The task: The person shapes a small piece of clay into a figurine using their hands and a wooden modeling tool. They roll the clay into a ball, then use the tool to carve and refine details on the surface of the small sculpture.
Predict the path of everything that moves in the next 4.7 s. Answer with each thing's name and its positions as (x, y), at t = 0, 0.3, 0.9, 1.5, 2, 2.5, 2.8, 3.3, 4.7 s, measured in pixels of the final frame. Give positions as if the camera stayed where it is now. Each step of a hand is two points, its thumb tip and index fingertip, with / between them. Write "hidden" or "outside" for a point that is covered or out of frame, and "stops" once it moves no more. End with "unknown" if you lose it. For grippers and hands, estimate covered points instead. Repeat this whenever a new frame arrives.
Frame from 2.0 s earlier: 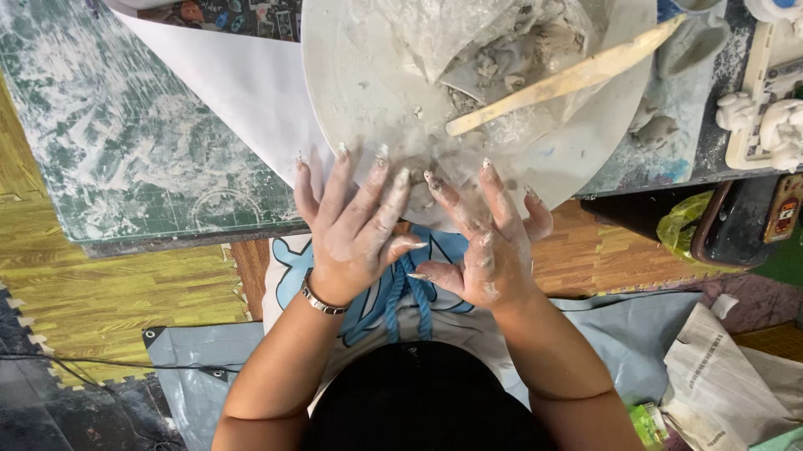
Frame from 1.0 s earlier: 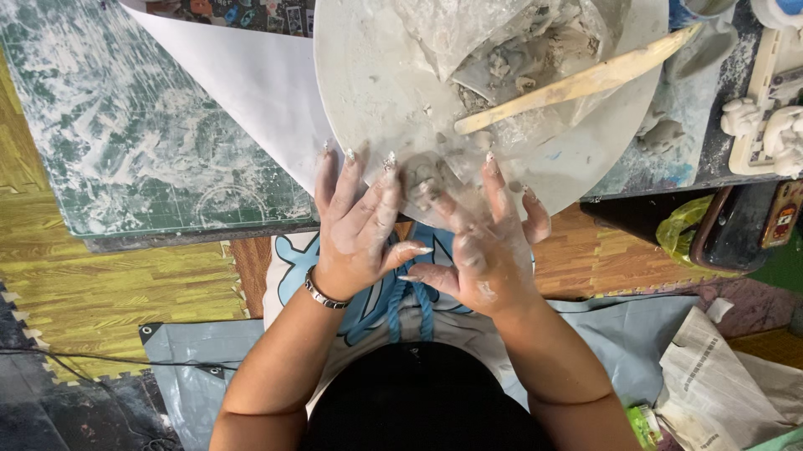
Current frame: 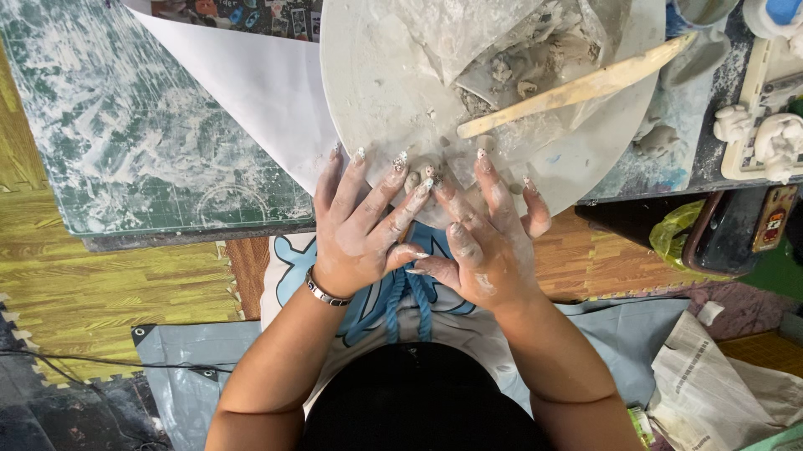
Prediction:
small grey clay figurine: (427, 177) (425, 182) (425, 184) (426, 187) (422, 181) (428, 187) (425, 184) (514, 192) (514, 192)
left hand: (429, 254)/(425, 189) (423, 261)/(393, 180) (431, 256)/(406, 172) (433, 250)/(406, 170) (430, 244)/(430, 191) (437, 250)/(410, 177) (437, 250)/(421, 187) (448, 276)/(395, 190) (464, 287)/(418, 219)
right hand: (415, 266)/(448, 214) (435, 267)/(498, 195) (420, 267)/(458, 198) (422, 267)/(485, 217) (426, 275)/(484, 215) (431, 267)/(501, 211) (424, 271)/(463, 210) (463, 263)/(573, 196) (472, 230)/(501, 180)

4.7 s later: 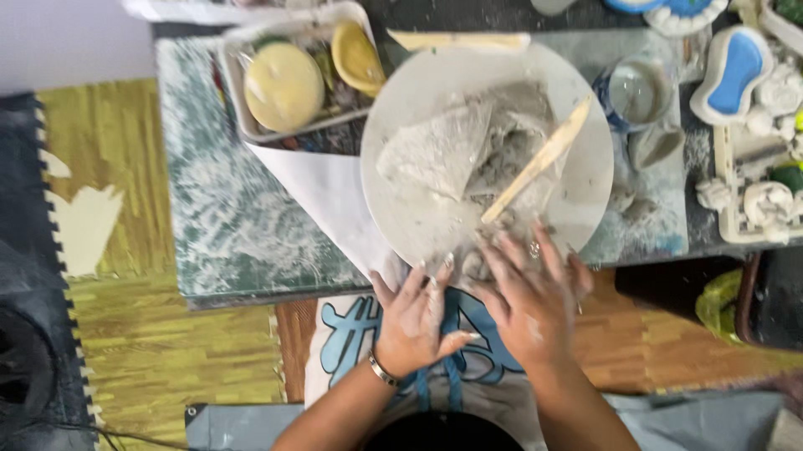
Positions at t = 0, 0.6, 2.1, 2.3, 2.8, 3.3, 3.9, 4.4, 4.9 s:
small grey clay figurine: (476, 266) (476, 266) (476, 266) (476, 266) (476, 266) (476, 266) (529, 245) (525, 235) (528, 234)
clay-stained wooden modeling knife: (540, 160) (529, 158) (513, 247) (558, 279) (612, 304) (671, 295) (643, 272) (617, 252) (620, 256)
left hand: (476, 337)/(431, 275) (477, 342)/(448, 282) (475, 311)/(465, 323) (517, 356)/(494, 347) (514, 332)/(508, 292) (492, 318)/(456, 285) (509, 266)/(512, 230) (507, 248)/(518, 230) (505, 253)/(516, 239)
right hand: (476, 284)/(494, 242) (508, 175)/(541, 168) (558, 277)/(590, 242) (540, 258)/(565, 232) (544, 314)/(526, 310) (637, 308)/(601, 284) (597, 254)/(592, 253) (583, 237)/(580, 239) (598, 239)/(595, 240)

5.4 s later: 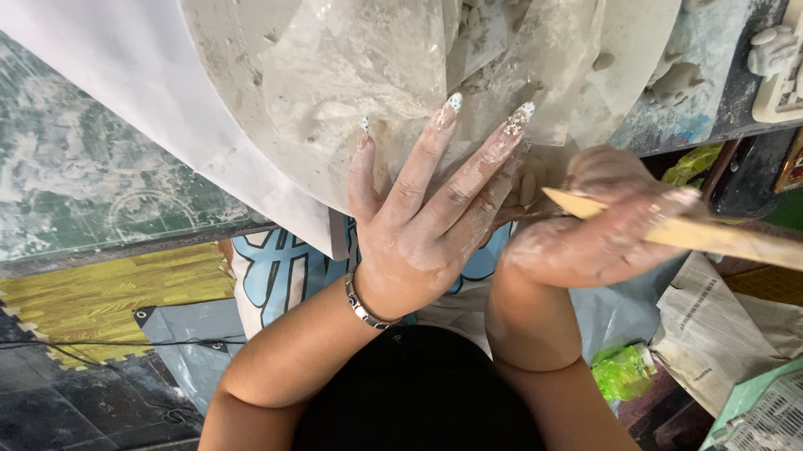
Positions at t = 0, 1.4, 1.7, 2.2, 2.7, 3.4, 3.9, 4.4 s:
small grey clay figurine: (529, 183) (426, 288) (272, 337) stops
clay-stained wooden modeling knife: (678, 231) (507, 216) stops
round white pottery turntable: (430, 73) (430, 73) (460, 78) (484, 109) (434, 212) stops
left hand: (482, 196)/(504, 172) (428, 266)/(371, 175) (430, 283)/(371, 180) (338, 279)/(227, 176) (361, 309)/(256, 232) (329, 342)/(206, 256) outside/(187, 438) outside
right hand: (647, 190)/(659, 176) (419, 298)/(426, 244) (464, 336)/(482, 256) (586, 277)/(595, 241) (469, 309)/(527, 288) outside outside outside

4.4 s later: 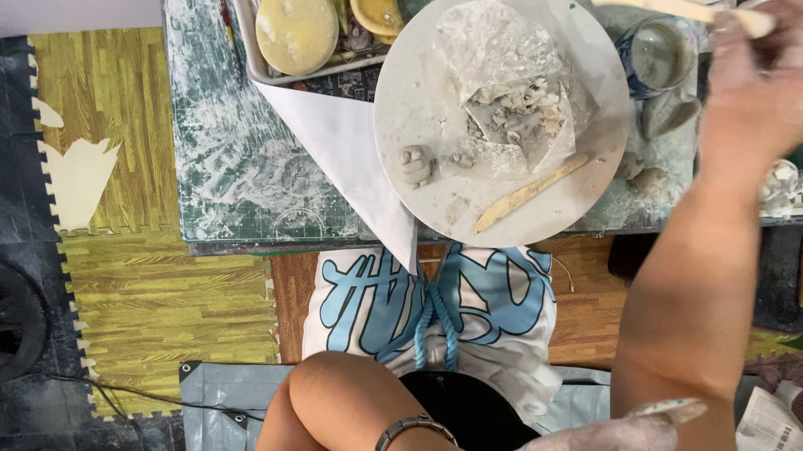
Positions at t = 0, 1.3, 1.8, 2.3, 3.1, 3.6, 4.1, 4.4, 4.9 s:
small grey clay figurine: (417, 164) (417, 164) (417, 164) (417, 164) (533, 181) (507, 188) stops
pale pointed wooden modeling tool: (688, 10) (712, 92) (629, 193) (652, 170) (644, 152) (629, 168) (615, 117) (621, 117) (631, 191)
left hand: (356, 317)/(410, 242) (420, 221)/(409, 139) (490, 270)/(457, 199) (515, 243)/(497, 188) (511, 197)/(534, 173) (526, 214)/(508, 153) (519, 168)/(509, 162) (515, 181)/(502, 173) (518, 236)/(493, 180)
right hand: (725, 45)/(748, 12) (753, 135)/(732, 106) (623, 220)/(612, 192) (648, 179)/(657, 175) (634, 170)/(644, 156) (608, 181)/(603, 177) (580, 149)/(576, 130) (547, 171)/(580, 111) (607, 213)/(593, 209)

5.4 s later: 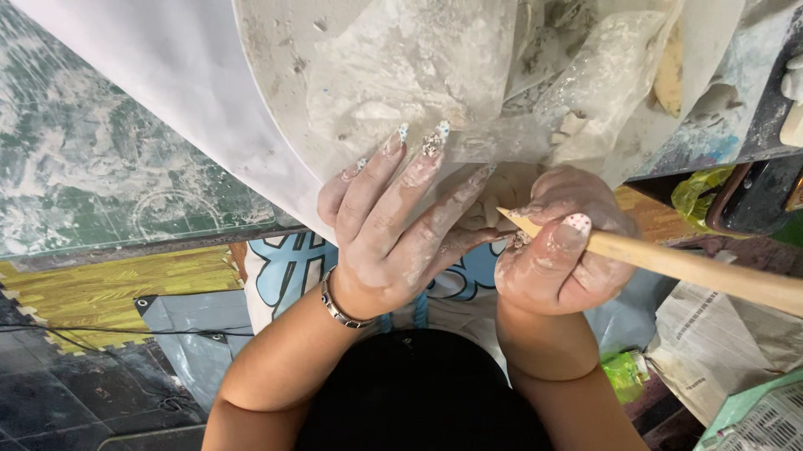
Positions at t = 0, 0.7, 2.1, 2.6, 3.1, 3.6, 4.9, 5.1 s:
small grey clay figurine: (493, 204) (490, 202) (490, 205) (491, 206) (493, 206) (446, 184) stops
pale pointed wooden modeling tool: (659, 259) (641, 261) (632, 261) (634, 261) (642, 251) (662, 357) (733, 323) (684, 309)
round white pottery turntable: (487, 69) (487, 69) (487, 69) (487, 69) (487, 69) (487, 69) (527, 68) (504, 52)
left hand: (482, 225)/(472, 178) (484, 215)/(466, 180) (491, 211)/(463, 181) (485, 212)/(461, 184) (483, 222)/(463, 181) (463, 355)/(444, 256) (480, 307)/(469, 183) (467, 286)/(468, 197)
right hand: (572, 225)/(565, 215) (567, 222)/(562, 208) (565, 220)/(560, 209) (565, 218)/(547, 218) (570, 228)/(589, 194) (522, 355)/(507, 324) (643, 297)/(623, 263) (575, 256)/(594, 242)

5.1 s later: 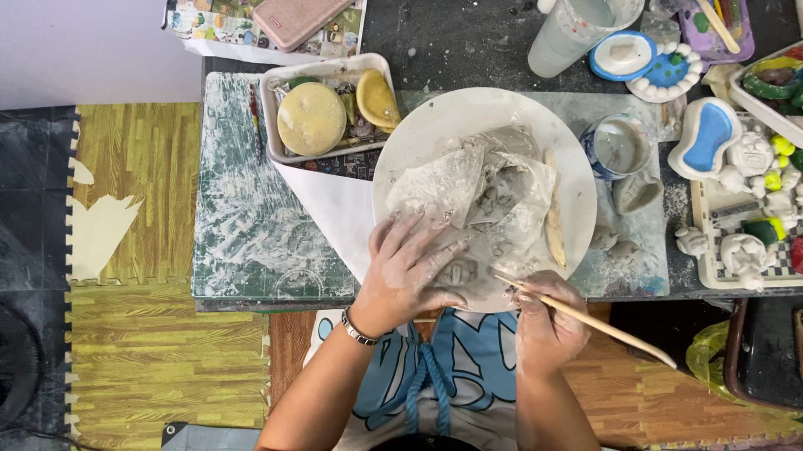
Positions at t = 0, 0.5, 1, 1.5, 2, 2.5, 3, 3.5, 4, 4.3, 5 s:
small grey clay figurine: (458, 271) (480, 276) (486, 274) (490, 276) (488, 272) (487, 270) (485, 269) (484, 266) (481, 263) (481, 262) (467, 247)
pale pointed wooden modeling tool: (587, 319) (601, 308) (588, 284) (580, 291) (569, 287) (564, 286) (562, 285) (559, 283) (557, 281) (562, 279) (545, 336)
left hand: (463, 306)/(459, 244) (486, 298)/(473, 245) (480, 279)/(463, 250) (483, 276)/(466, 251) (484, 273)/(466, 249) (478, 273)/(465, 249) (482, 277)/(466, 249) (479, 277)/(466, 249) (479, 277)/(465, 248) (481, 276)/(466, 248) (464, 329)/(464, 301)
right hand: (523, 291)/(532, 282) (537, 274)/(541, 277) (519, 257)/(519, 259) (518, 260)/(522, 263) (516, 257)/(519, 264) (518, 258)/(525, 261) (519, 259)/(522, 260) (517, 260)/(522, 260) (517, 259)/(520, 261) (526, 261)/(532, 264) (477, 345)/(473, 320)

